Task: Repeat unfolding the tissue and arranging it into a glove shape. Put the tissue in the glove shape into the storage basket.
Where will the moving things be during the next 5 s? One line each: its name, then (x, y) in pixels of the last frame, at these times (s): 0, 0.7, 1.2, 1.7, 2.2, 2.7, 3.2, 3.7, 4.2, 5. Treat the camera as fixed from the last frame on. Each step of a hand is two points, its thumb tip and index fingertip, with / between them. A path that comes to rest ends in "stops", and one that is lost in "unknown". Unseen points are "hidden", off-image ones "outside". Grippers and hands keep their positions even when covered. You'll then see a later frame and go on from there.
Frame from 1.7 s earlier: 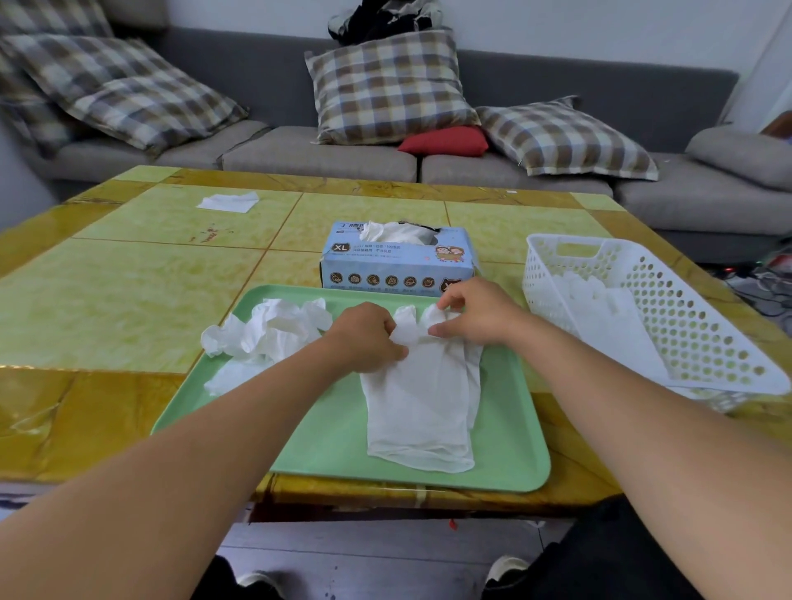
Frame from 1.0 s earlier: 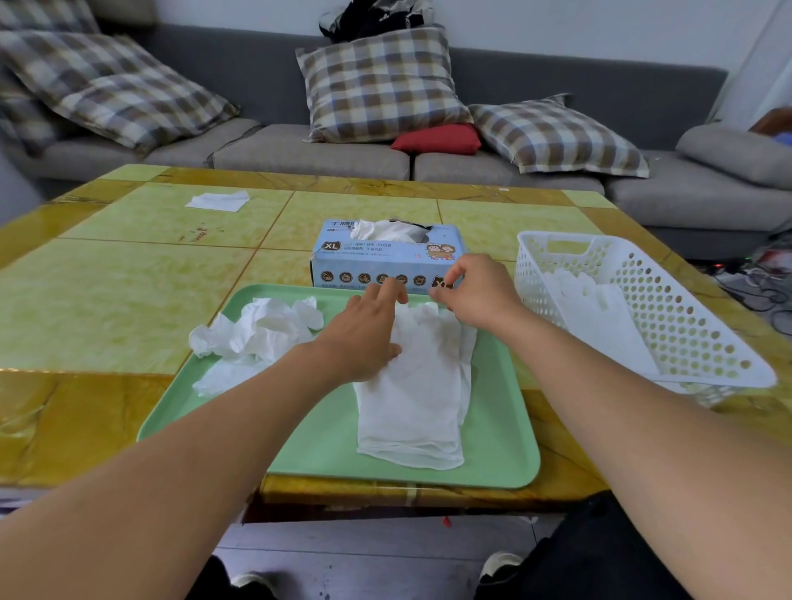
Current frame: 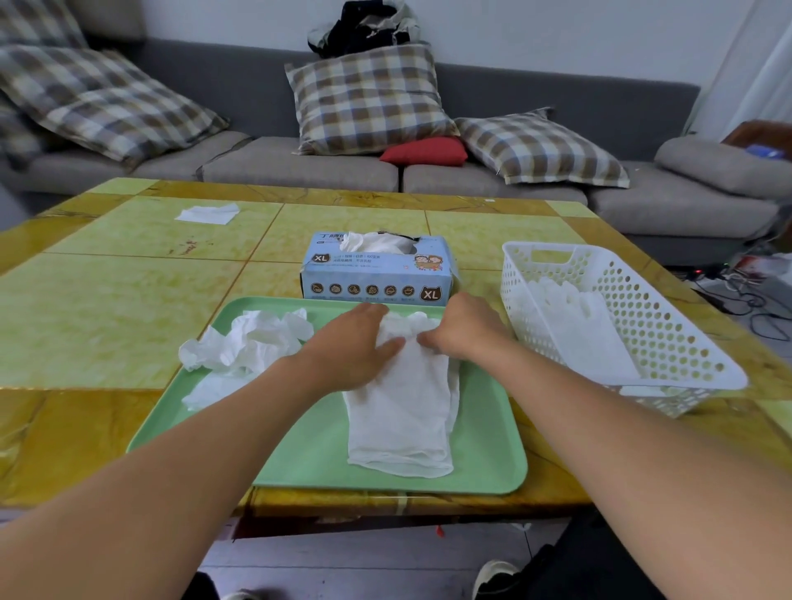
flat white disposable gloves: (402, 396) (403, 399) (404, 398) (404, 398) (403, 393) (409, 389) (411, 391) (404, 391) (432, 321) (705, 234)
left hand: (396, 337)/(385, 313) (389, 343)/(378, 336) (371, 339)/(365, 342) (394, 342)/(390, 324) (387, 337)/(380, 313) (399, 453)/(391, 432) (391, 455)/(385, 453) (408, 466)/(404, 406) (429, 234)/(438, 237) (676, 94)/(678, 117)
right hand: (419, 337)/(440, 327) (401, 336)/(421, 339) (424, 326)/(441, 324) (414, 321)/(422, 324) (422, 333)/(412, 320) (421, 459)/(421, 443) (450, 465)/(431, 461) (431, 426)/(431, 424) (478, 236)/(423, 263) (758, 93)/(713, 106)

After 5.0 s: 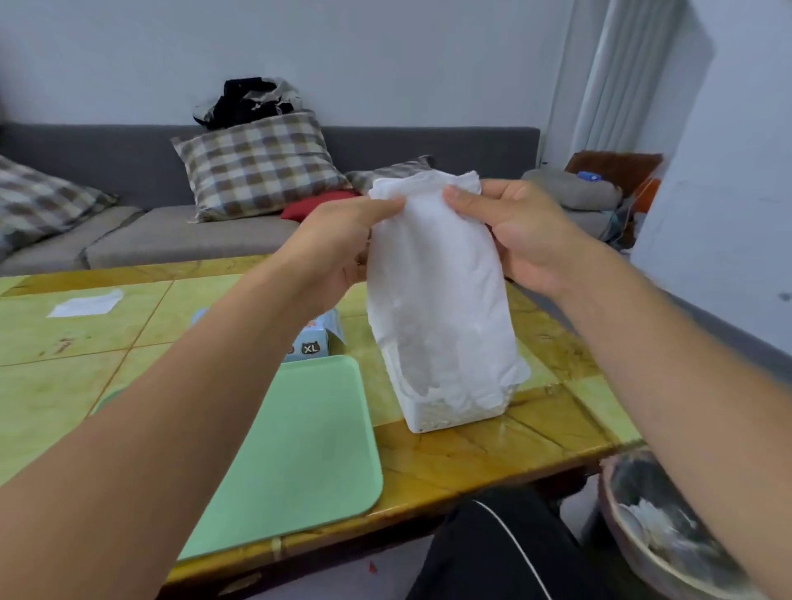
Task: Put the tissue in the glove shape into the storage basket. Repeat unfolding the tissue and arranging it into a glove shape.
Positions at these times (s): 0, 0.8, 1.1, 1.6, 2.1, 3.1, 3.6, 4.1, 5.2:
flat white disposable gloves: (439, 291) (441, 310) (446, 347) (446, 360) (427, 349) stops
white disposable glove: (104, 448) (104, 448) (104, 448) (104, 448) (104, 448) (152, 446) (243, 382) (254, 362) (255, 373)
white disposable glove: (155, 415) (155, 415) (155, 415) (155, 415) (155, 415) (131, 419) (117, 440) (122, 424) (106, 430)
left hand: (401, 204)/(413, 214) (427, 328)/(418, 331) (434, 389)/(437, 379) (456, 376)/(427, 355) (410, 344)/(406, 327) (135, 435)/(112, 455) (94, 426)/(104, 432) (132, 403)/(111, 396) (216, 329)/(202, 311)
right hand: (449, 199)/(436, 203) (457, 328)/(449, 314) (472, 381)/(466, 378) (451, 398)/(433, 335) (426, 362)/(414, 317) (133, 491)/(140, 457) (263, 341)/(258, 352) (250, 310)/(248, 315) (268, 291)/(254, 314)

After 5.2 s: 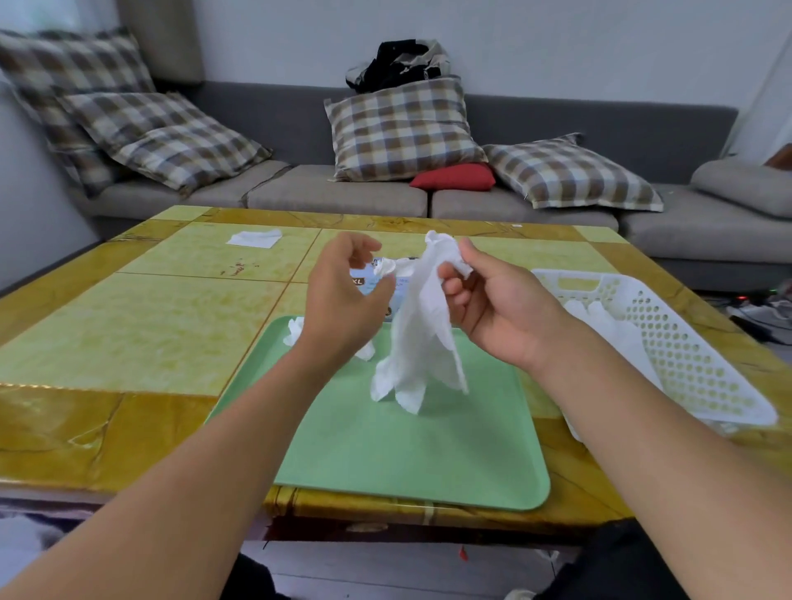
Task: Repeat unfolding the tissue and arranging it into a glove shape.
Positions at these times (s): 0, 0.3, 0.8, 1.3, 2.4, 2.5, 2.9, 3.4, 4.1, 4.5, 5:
white disposable glove: (423, 328) (434, 341) (440, 321) (454, 318) (430, 418) (434, 421) (430, 419) stops
white disposable glove: (297, 332) (297, 332) (297, 332) (297, 332) (297, 332) (297, 332) (297, 332) (337, 344) (366, 319) (363, 304) (364, 310)
left hand: (394, 274)/(383, 253) (451, 297)/(456, 280) (425, 242)/(458, 277) (404, 263)/(429, 263) (386, 453)/(410, 444) (385, 444)/(414, 442) (409, 393)/(393, 365) (328, 358)/(321, 341) (334, 290)/(349, 304) (352, 263)/(353, 296) (344, 254)/(358, 271)
right hand: (456, 242)/(443, 264) (445, 247)/(416, 251) (440, 269)/(426, 286) (457, 270)/(441, 260) (459, 486)/(441, 469) (461, 471)/(446, 461) (457, 363)/(473, 370) (422, 336)/(428, 325) (394, 303)/(396, 305) (387, 304)/(386, 316) (411, 284)/(403, 289)

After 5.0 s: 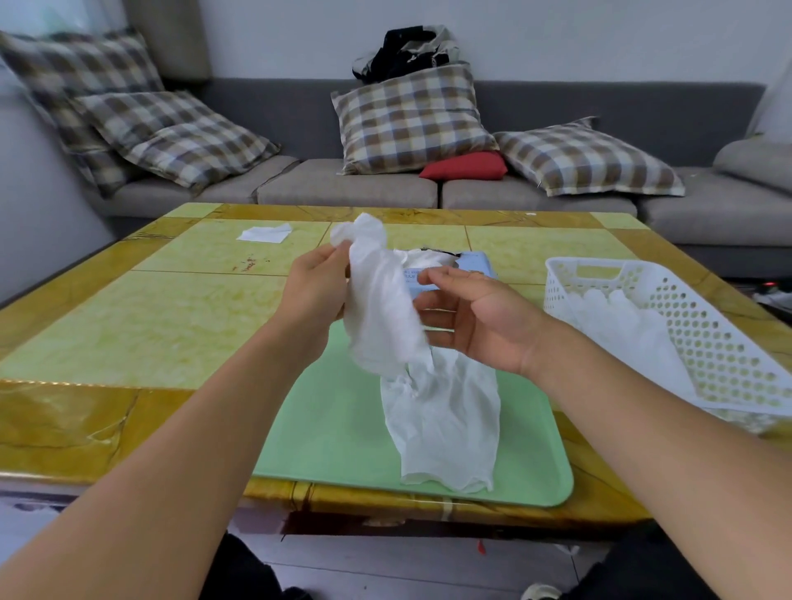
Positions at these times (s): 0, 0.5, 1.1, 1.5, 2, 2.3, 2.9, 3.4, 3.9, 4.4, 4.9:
white disposable glove: (377, 301) (366, 300) (463, 283) (487, 349) hidden hidden (495, 378) (511, 319) (474, 380) (455, 402) (438, 408)
left hand: (354, 245)/(369, 263) (337, 281)/(350, 279) (363, 251)/(345, 242) (461, 279)/(457, 270) (467, 280)/(440, 278) (461, 278)/(464, 277) (446, 295)/(448, 313) (443, 334)/(449, 328) (427, 412)/(436, 407) (447, 411)/(419, 383) (390, 370)/(406, 378)
right hand: (425, 274)/(416, 280) (366, 362)/(377, 314) (462, 253)/(446, 249) (471, 235)/(444, 267) (477, 260)/(470, 234) (486, 256)/(483, 238) (468, 308)/(465, 293) (467, 349)/(466, 344) (462, 422)/(452, 418) (463, 424)/(459, 407) (447, 403)/(455, 357)

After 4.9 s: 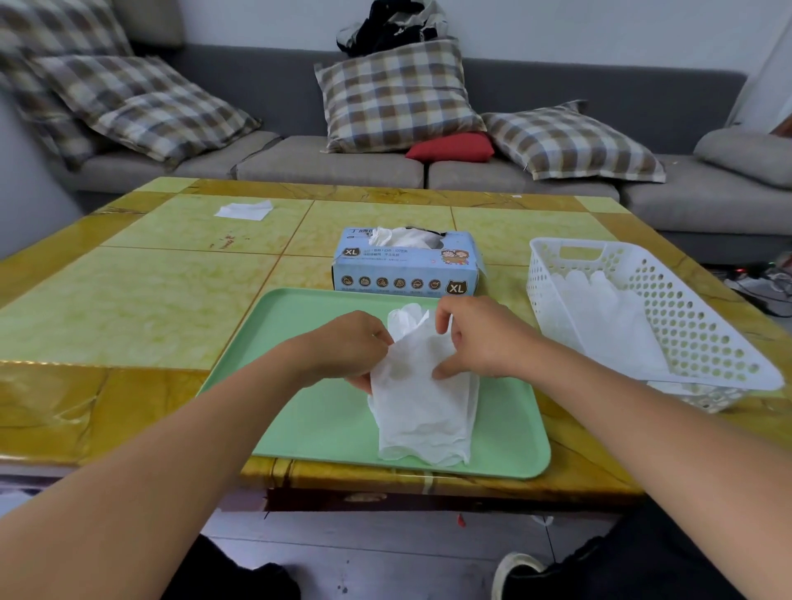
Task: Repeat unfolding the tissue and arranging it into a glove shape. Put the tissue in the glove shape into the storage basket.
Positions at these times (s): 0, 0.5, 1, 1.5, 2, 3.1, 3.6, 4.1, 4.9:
white disposable glove: (424, 448) (424, 448) (424, 448) (424, 448) (424, 448) (424, 448) (422, 429) (421, 419) (505, 313)
white disposable glove: (418, 377) (416, 374) (422, 375) (422, 375) (427, 377) (422, 378) (417, 382) (422, 379) (500, 299)
left hand: (373, 348)/(388, 356) (383, 352)/(371, 342) (399, 376)/(394, 317) (395, 384)/(404, 320) (401, 394)/(413, 318) (401, 439)/(397, 421) (388, 454)/(385, 436) (392, 452)/(401, 436) (483, 209)/(485, 212)
right hand: (429, 381)/(438, 335) (428, 342)/(435, 299) (484, 320)/(484, 323) (471, 338)/(478, 336) (468, 343)/(477, 322) (451, 436)/(449, 425) (446, 426)/(443, 431) (457, 462)/(432, 438) (552, 188)/(502, 205)

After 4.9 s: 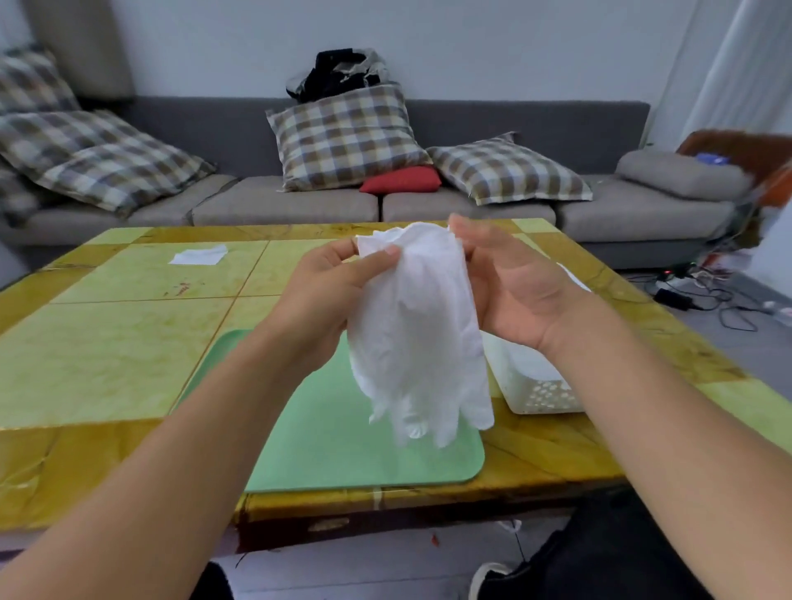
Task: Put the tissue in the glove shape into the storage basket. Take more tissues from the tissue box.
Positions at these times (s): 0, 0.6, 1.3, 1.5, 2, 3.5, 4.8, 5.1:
white disposable glove: (418, 336) (580, 245) (564, 254) (555, 306) (555, 338) hidden (510, 320) (510, 320)
white disposable glove: (418, 324) (591, 232) (571, 247) (563, 297) (561, 330) hidden (509, 316) (509, 316)
blue XL glove box: (352, 298) (352, 298) (352, 298) (352, 298) (352, 298) (345, 268) (344, 285) (325, 281)
crumpled wad of white gloves: (353, 271) (353, 271) (353, 271) (353, 271) (353, 271) (338, 259) (348, 248) (341, 237)
left hand: (397, 250)/(403, 251) (548, 156)/(556, 171) (535, 264)/(533, 268) (535, 347)/(534, 345) (535, 339)/(520, 321) (320, 307)/(310, 280) (286, 245)/(305, 264) (266, 239)/(289, 261)
right hand: (441, 233)/(411, 246) (600, 161)/(580, 154) (571, 264)/(567, 254) (570, 348)/(568, 341) (558, 372)/(519, 316) (314, 273)/(330, 260) (353, 255)/(363, 241) (342, 244)/(359, 230)

